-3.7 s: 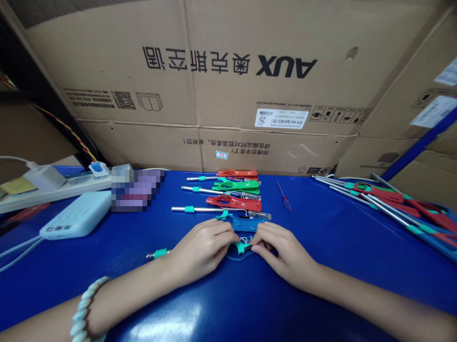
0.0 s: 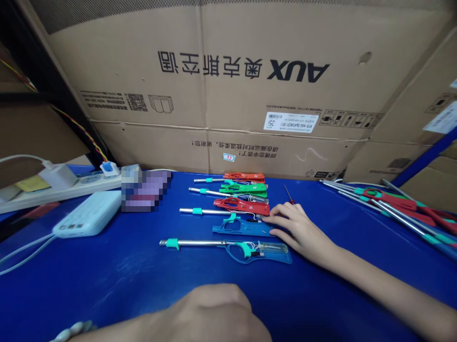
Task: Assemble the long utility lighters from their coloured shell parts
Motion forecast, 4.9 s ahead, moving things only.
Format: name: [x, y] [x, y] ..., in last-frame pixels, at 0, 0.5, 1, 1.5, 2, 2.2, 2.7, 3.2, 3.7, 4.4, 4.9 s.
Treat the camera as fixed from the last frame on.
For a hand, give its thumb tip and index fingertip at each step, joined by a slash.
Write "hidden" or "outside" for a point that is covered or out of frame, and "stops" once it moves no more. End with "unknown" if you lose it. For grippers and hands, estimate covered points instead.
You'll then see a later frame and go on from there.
blue shell cover: [245, 229] [245, 229] [245, 229] [245, 229] [255, 232] [255, 231] [252, 225] [254, 224] [258, 240] [259, 250] [259, 249]
right hand: [271, 228]/[262, 222] [271, 225]/[266, 225] [270, 225]/[267, 226] [271, 225]/[269, 228] [271, 223]/[270, 227] [271, 220]/[270, 225] [272, 221]/[271, 226] [280, 226]/[268, 216] [269, 247]/[262, 233] [271, 257]/[263, 246] [267, 261]/[262, 245]

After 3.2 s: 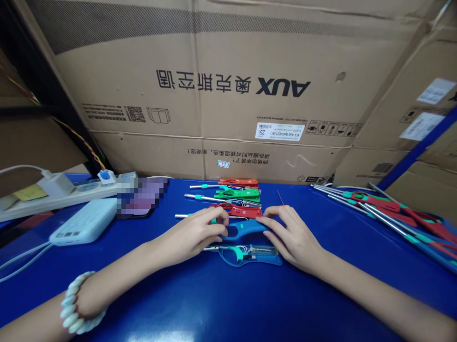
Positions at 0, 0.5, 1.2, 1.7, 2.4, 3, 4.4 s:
blue lighter body with metal tube: [240, 255] [240, 255] [239, 257] [240, 256] [239, 252] [237, 246] [236, 229]
blue shell cover: [244, 228] [247, 242] [249, 252] [250, 252] [249, 247] [246, 243] [245, 230]
left hand: [222, 234]/[226, 241] [223, 242]/[232, 243] [220, 248]/[226, 247] [218, 244]/[223, 245] [223, 248]/[225, 249] [227, 245]/[225, 245] [219, 225]/[207, 227]
right hand: [268, 229]/[258, 220] [259, 249]/[253, 236] [260, 259]/[254, 248] [257, 263]/[253, 248] [258, 257]/[256, 250] [262, 251]/[258, 245] [263, 237]/[264, 237]

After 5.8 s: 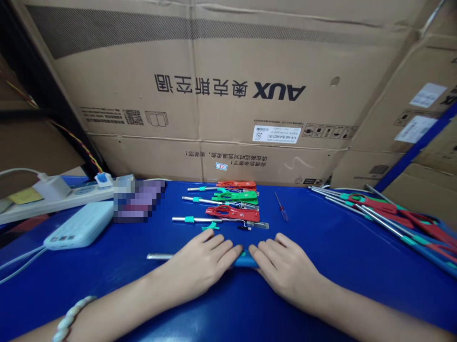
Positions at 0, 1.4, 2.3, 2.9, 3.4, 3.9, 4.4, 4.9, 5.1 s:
blue lighter body with metal tube: [241, 260] [236, 260] [234, 263] [234, 264] [234, 264] [234, 264] [233, 260] stops
small red-handled screwdriver: [281, 209] [281, 209] [281, 209] [281, 209] [281, 209] [281, 209] [280, 203] [288, 190] [274, 217]
left hand: [228, 257]/[239, 247] [233, 275]/[251, 264] [236, 271]/[259, 264] [236, 273]/[257, 265] [234, 273]/[258, 265] [232, 273]/[255, 264] [230, 270]/[257, 262] stops
right hand: [257, 257]/[249, 248] [264, 236]/[265, 240] [256, 245]/[259, 251] [257, 248]/[255, 254] [251, 247]/[258, 252] [250, 249]/[258, 254] [275, 206]/[286, 210] [297, 191]/[304, 187] [283, 209]/[289, 202]

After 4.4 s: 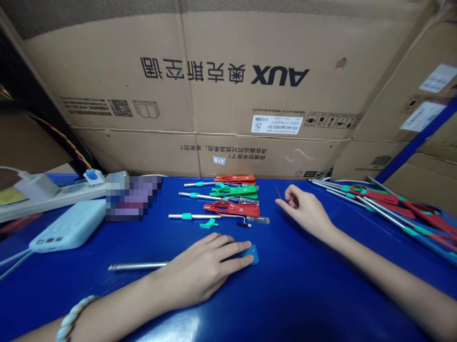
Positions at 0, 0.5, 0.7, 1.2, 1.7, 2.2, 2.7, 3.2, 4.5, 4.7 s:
small red-handled screwdriver: [281, 198] [291, 183] [276, 214] [276, 222] [274, 227] [266, 230] [258, 224] [255, 227] [259, 226] [258, 231]
right hand: [276, 201]/[287, 205] [300, 185]/[308, 180] [286, 205]/[292, 197] [283, 213]/[284, 208] [281, 221]/[275, 214] [264, 234]/[254, 223] [251, 227]/[248, 214] [257, 228]/[239, 219] [261, 228]/[243, 220] [258, 230]/[250, 227]

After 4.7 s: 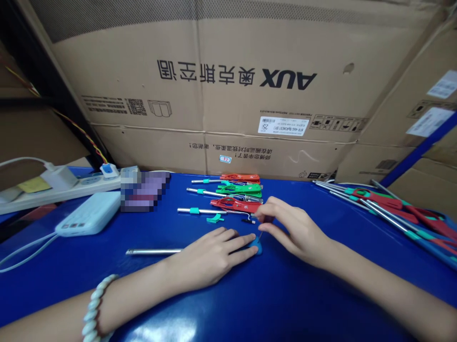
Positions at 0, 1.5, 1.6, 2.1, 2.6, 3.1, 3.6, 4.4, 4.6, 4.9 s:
small red-handled screwdriver: [264, 223] [275, 218] [276, 217] [271, 221] [268, 222] [266, 216] stops
left hand: [236, 260]/[259, 251] [238, 260]/[260, 252] [236, 260]/[259, 251] [234, 261]/[258, 251] [234, 258]/[259, 250] [233, 260]/[260, 249] [234, 256]/[256, 246] [233, 252]/[255, 247] stops
right hand: [264, 223]/[256, 220] [272, 217]/[256, 208] [271, 217]/[257, 206] [272, 226]/[248, 212] [263, 227]/[256, 221] [263, 224]/[248, 209] [270, 219]/[249, 210] [271, 218]/[257, 210] [268, 220]/[262, 217] [264, 221]/[263, 218]

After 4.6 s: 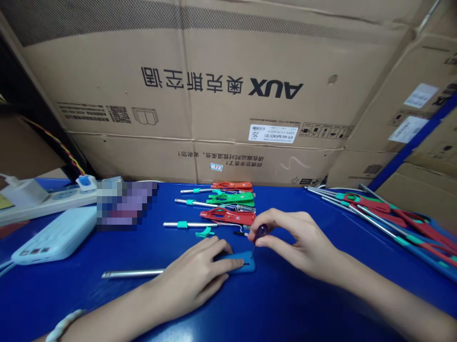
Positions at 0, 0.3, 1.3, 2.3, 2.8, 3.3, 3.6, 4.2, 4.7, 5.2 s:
blue lighter body with metal tube: [230, 265] [230, 266] [227, 268] [336, 237] [339, 238] [339, 236] stops
blue shell cover: [241, 261] [241, 262] [236, 267] [343, 245] [348, 247] stops
small red-handled screwdriver: [258, 235] [259, 235] [280, 247] hidden hidden hidden hidden [280, 201] stops
red lower shell half: hidden hidden hidden hidden hidden hidden hidden [236, 223] [235, 221] [235, 233]
metal tube with green collar and wires: [191, 225] [191, 225] [191, 225] [191, 225] [191, 225] [191, 225] [191, 225] [187, 227] [181, 227] [183, 230]
left hand: [223, 272]/[247, 265] [223, 271]/[246, 264] [221, 269]/[226, 264] [219, 255]/[229, 246] [218, 253]/[227, 247] [215, 247]/[224, 242] [210, 238]/[218, 234] [208, 233]/[213, 229] [215, 247]/[229, 229] [215, 249]/[223, 251]
right hand: [259, 238]/[253, 235] [255, 239]/[254, 235] [231, 303]/[227, 276] [317, 221]/[315, 215] [320, 220]/[324, 223] [292, 197]/[286, 200] [278, 202]/[272, 204] [254, 225]/[251, 212] [252, 219]/[248, 212] [254, 218]/[248, 210]

